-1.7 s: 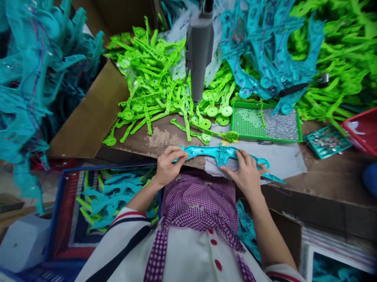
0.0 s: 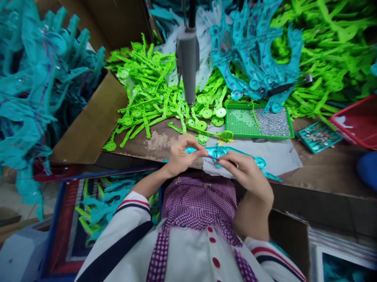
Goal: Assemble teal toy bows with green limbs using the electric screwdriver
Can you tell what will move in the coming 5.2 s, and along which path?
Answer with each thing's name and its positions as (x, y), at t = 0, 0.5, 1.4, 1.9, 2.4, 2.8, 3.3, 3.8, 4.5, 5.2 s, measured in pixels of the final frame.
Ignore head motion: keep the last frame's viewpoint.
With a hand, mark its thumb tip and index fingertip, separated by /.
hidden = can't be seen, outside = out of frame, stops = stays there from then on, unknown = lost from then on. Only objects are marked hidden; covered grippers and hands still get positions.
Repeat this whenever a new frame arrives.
left hand: (209, 150)/(199, 147) (201, 159)/(198, 154) (211, 146)/(208, 149) (208, 147)/(206, 142) (211, 150)/(209, 142) (212, 150)/(210, 142) (213, 151)/(212, 145) (213, 151)/(214, 153) (216, 152)/(217, 145) (216, 153)/(219, 155)
right hand: (218, 160)/(217, 165) (236, 153)/(234, 155) (265, 160)/(262, 163) (232, 154)/(232, 160) (228, 157)/(228, 163) (231, 157)/(231, 163) (231, 159)/(232, 166) (230, 158)/(232, 161) stops

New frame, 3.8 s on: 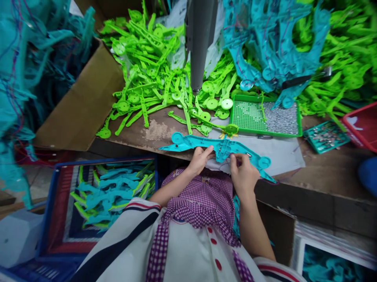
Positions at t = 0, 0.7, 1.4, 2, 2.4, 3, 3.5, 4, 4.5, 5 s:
teal toy bow body: (223, 147) (225, 148) (223, 148) (222, 148) (221, 150) (221, 151) (222, 152) (221, 150) (220, 151) (215, 149)
left hand: (216, 146)/(216, 149) (219, 147)/(219, 140) (218, 148)/(221, 151) (221, 150)/(219, 156) (217, 153)/(216, 155) (215, 149)/(216, 151) (216, 150)/(215, 154) (211, 150)/(211, 150) (203, 150)/(203, 151) (195, 150)/(197, 153)
right hand: (232, 155)/(233, 157) (235, 154)/(235, 157) (233, 156)/(234, 157) (227, 152)/(226, 152) (225, 152)/(225, 153) (225, 152)/(225, 153) (225, 152)/(224, 154) (227, 156)/(227, 151) (238, 126)/(237, 128) (216, 157)/(220, 143)

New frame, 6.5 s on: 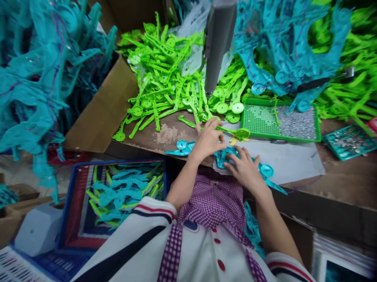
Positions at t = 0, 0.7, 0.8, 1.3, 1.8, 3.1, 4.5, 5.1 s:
teal toy bow body: (223, 156) (223, 152) (225, 153) (224, 153) (227, 152) (223, 154) (232, 152) (238, 153)
left hand: (222, 142)/(221, 144) (211, 148)/(211, 149) (212, 149)/(213, 149) (208, 148)/(209, 148) (189, 139)/(188, 140) (161, 133)/(159, 135) (186, 113)/(187, 111) (184, 130)/(188, 128)
right hand: (224, 162)/(225, 159) (226, 163)/(224, 158) (226, 164)/(225, 158) (230, 164)/(225, 157) (234, 169)/(235, 157) (240, 174)/(248, 158) (263, 152)/(262, 152) (267, 155)/(266, 156)

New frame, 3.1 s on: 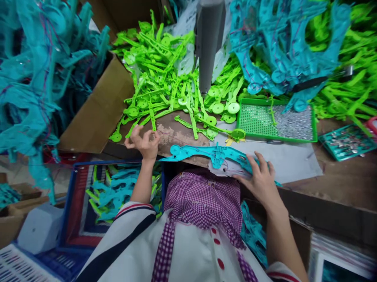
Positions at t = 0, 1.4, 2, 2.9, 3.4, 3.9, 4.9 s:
teal toy bow body: (219, 155) (228, 153) (234, 154) (232, 160) (232, 160) (226, 158) (226, 159)
green bow limb with disc end: hidden hidden hidden hidden (186, 137) (184, 147) (181, 145)
left hand: (157, 134)/(155, 137) (180, 115)/(181, 113) (180, 131)/(185, 129) (171, 132)/(173, 130) (166, 137)/(168, 134) (187, 162)/(181, 149) (186, 163)/(178, 157)
right hand: (236, 175)/(244, 159) (259, 153)/(259, 153) (264, 156)/(263, 157) (203, 140)/(206, 143) (187, 139)/(187, 132) (193, 158)/(191, 146) (190, 156)/(185, 147)

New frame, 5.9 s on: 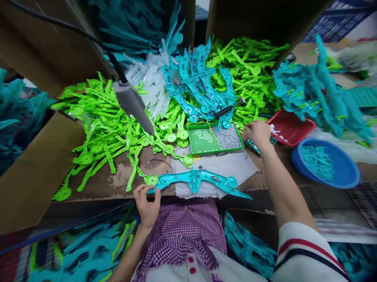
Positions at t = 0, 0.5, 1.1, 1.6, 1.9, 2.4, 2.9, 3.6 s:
teal toy bow body: (195, 178) (198, 175) (199, 175) (199, 175) (198, 177) (205, 178) stops
green bow limb with disc end: hidden hidden hidden hidden (248, 107) (242, 144) (244, 143) (255, 137)
left hand: (157, 189)/(154, 187) (163, 182)/(159, 180) (164, 167)/(159, 165) (172, 164)/(170, 162) (180, 173)/(180, 170) (226, 150)/(220, 145) (232, 154)/(226, 149) (214, 165)/(209, 163)
right hand: (249, 127)/(248, 128) (250, 128)/(248, 128) (256, 117)/(256, 121) (252, 118)/(251, 119) (249, 109)/(248, 108) (235, 158)/(228, 153) (239, 159)/(238, 149) (248, 153)/(247, 148)

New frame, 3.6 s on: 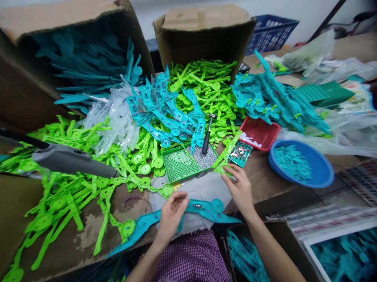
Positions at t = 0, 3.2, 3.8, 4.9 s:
teal toy bow body: (190, 208) (175, 204) (169, 218) (190, 212)
green bow limb with disc end: hidden (190, 89) (186, 134) (227, 204)
left hand: (188, 198)/(186, 193) (168, 199)/(171, 197) (173, 171)/(175, 166) (200, 229)/(206, 203)
right hand: (222, 174)/(221, 167) (188, 86)/(190, 91) (183, 145)/(190, 146) (225, 204)/(227, 187)

